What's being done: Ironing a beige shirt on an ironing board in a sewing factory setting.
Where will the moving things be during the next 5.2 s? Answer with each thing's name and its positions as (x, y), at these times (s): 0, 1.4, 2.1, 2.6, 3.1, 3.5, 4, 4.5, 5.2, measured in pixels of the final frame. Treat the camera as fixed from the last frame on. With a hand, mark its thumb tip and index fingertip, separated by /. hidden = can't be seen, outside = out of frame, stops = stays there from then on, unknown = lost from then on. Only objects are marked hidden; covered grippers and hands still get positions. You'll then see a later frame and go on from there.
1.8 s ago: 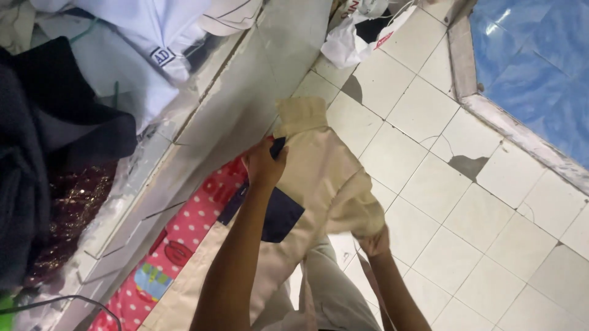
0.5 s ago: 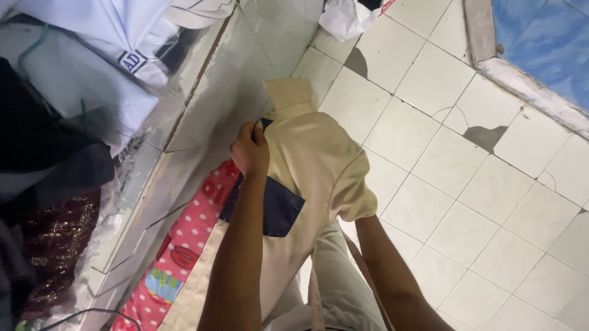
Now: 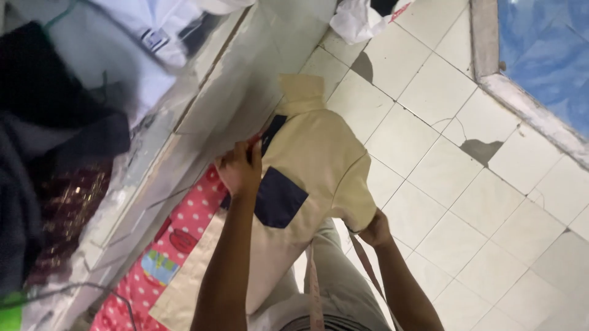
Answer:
beige shirt with navy pocket: (285, 202) (239, 237) (242, 248) (242, 248) (242, 248) (242, 248) (237, 235) (245, 235) (254, 237)
white electric iron: hidden outside outside outside (231, 321) (268, 235) (303, 173) (316, 139) (330, 180)
left hand: (260, 143)/(248, 150) outside outside outside outside/(208, 314) (251, 222)/(269, 233) (286, 171)/(305, 183) (303, 123)/(325, 145) (338, 137)/(349, 158)
right hand: (376, 205)/(370, 214) (245, 146)/(241, 129) outside (273, 236)/(264, 219) (343, 131)/(342, 117) (334, 95)/(330, 81) (297, 91)/(295, 84) (296, 85)/(299, 83) (295, 83)/(297, 83)

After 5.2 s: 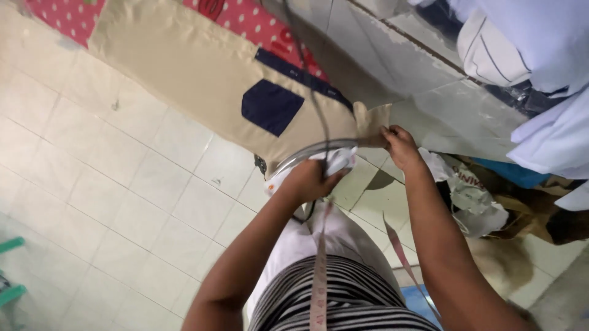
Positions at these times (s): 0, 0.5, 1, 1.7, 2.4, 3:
beige shirt with navy pocket: (225, 92) (227, 85) (221, 71) stops
white electric iron: (308, 167) (257, 160) (194, 104) (87, 27) (68, 0) outside
left hand: (349, 172)/(327, 182) (285, 160)/(269, 170) (209, 91)/(206, 110) outside/(90, 26) outside/(69, 3) outside
right hand: (382, 126)/(382, 128) (383, 123)/(386, 126) (277, 120)/(299, 101) (262, 115)/(285, 93) (266, 112)/(289, 88) (84, 12)/outside

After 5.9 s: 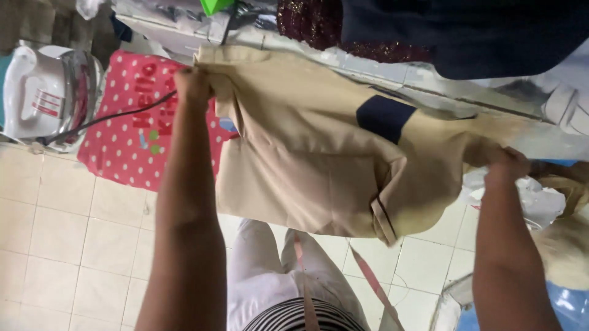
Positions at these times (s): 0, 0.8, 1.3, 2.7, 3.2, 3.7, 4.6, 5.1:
beige shirt with navy pocket: (341, 147) (325, 170) (320, 174) (320, 159) (318, 161) (310, 164) (326, 169) (326, 169)
white electric iron: (51, 95) (51, 95) (51, 95) (51, 95) (51, 95) (51, 95) (54, 97) (164, 173)
left hand: (204, 72)/(206, 73) (191, 203)/(194, 204) (210, 202)/(209, 204) (244, 91)/(226, 80) (253, 95)/(249, 81) (129, 130)/(111, 92) (19, 73)/(22, 94) (133, 171)/(135, 154)
right hand: (499, 147)/(507, 141) (471, 182)/(472, 186) (444, 203)/(439, 205) (231, 193)/(230, 163) (225, 193)/(229, 161) (225, 111)/(243, 96) (190, 149)/(194, 125) (336, 200)/(351, 188)

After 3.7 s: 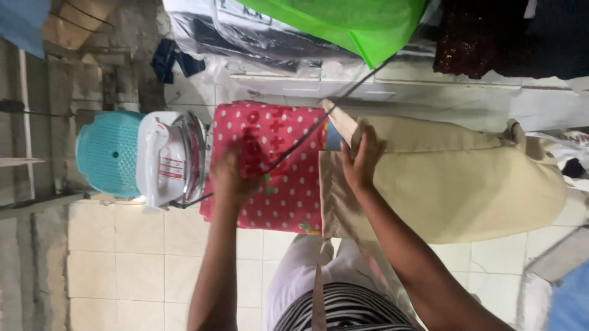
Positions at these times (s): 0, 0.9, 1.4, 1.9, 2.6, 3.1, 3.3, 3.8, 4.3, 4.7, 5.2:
white electric iron: (175, 161) (178, 161) (267, 208) (350, 163) (348, 168) (366, 211) (394, 212) (484, 225) (423, 204) (477, 193) (340, 230)
left hand: (256, 178)/(237, 147) (167, 148)/(164, 166) (253, 214)/(250, 197) (362, 148)/(361, 163) (362, 157)/(355, 171) (396, 224)/(377, 228) (436, 226)/(414, 231) (552, 237)/(514, 239) (471, 215)/(440, 218) (539, 199)/(503, 194) (352, 231)/(349, 248)
right hand: (342, 144)/(361, 127) (332, 188)/(331, 165) (465, 208)/(479, 194) (480, 194)/(502, 173) (473, 195)/(499, 175) (496, 197)/(522, 177) (532, 198)/(554, 180) (569, 200)/(582, 182) (566, 198)/(582, 182) (571, 203)/(581, 188) (566, 201)/(582, 185)

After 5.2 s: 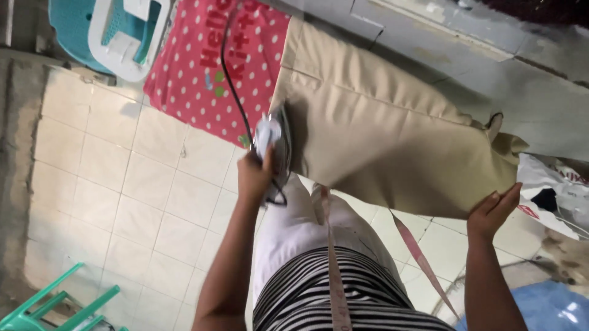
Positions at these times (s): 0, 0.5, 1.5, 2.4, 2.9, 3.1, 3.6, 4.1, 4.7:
white electric iron: (271, 152) (263, 153) (315, 154) (307, 161) (269, 118) (245, 137) (131, 40) (124, 22) (127, 21)
left hand: (273, 147)/(266, 164) (274, 155)/(271, 156) (344, 171)/(314, 170) (323, 169)/(305, 178) (273, 109)/(266, 126) (250, 127)/(241, 143) (129, 44)/(125, 47) (131, 19)/(102, 15) (226, 79)/(180, 49)
right hand: (498, 194)/(522, 183) (497, 194)/(520, 183) (497, 195)/(520, 184) (398, 171)/(420, 154) (337, 158)/(356, 133) (337, 158)/(356, 132) (245, 130)/(253, 92) (255, 125)/(275, 93) (502, 230)/(508, 229)

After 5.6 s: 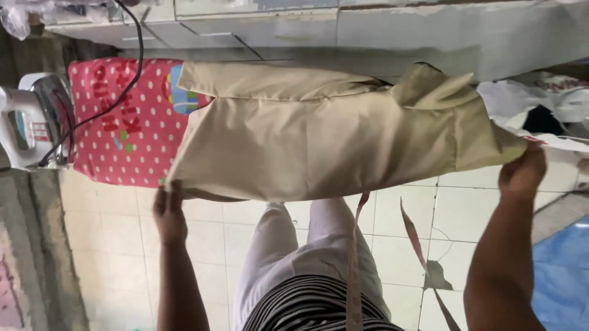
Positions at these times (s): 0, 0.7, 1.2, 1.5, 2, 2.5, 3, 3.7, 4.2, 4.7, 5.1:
beige shirt with navy pocket: (336, 133) (338, 135) (362, 141) (472, 211) (513, 168) (119, 183) (246, 242) (221, 141) (175, 141) (127, 133) (199, 129)
left hand: (172, 183)/(179, 182) (171, 133)/(179, 144) (226, 198)/(225, 191) (286, 205)/(293, 194) (218, 317)/(221, 237) (176, 254)/(156, 198) (165, 284)/(187, 256) (147, 199)/(133, 198) (104, 215)/(119, 206) (89, 189)/(92, 180) (124, 181)/(127, 176)
right hand: (530, 139)/(526, 134) outside (557, 186)/(561, 174) outside (549, 142)/(518, 96) outside (261, 116)/(266, 6) (197, 124)/(192, 109) (140, 100)/(139, 95) (92, 78)/(66, 53) (234, 137)/(236, 124)

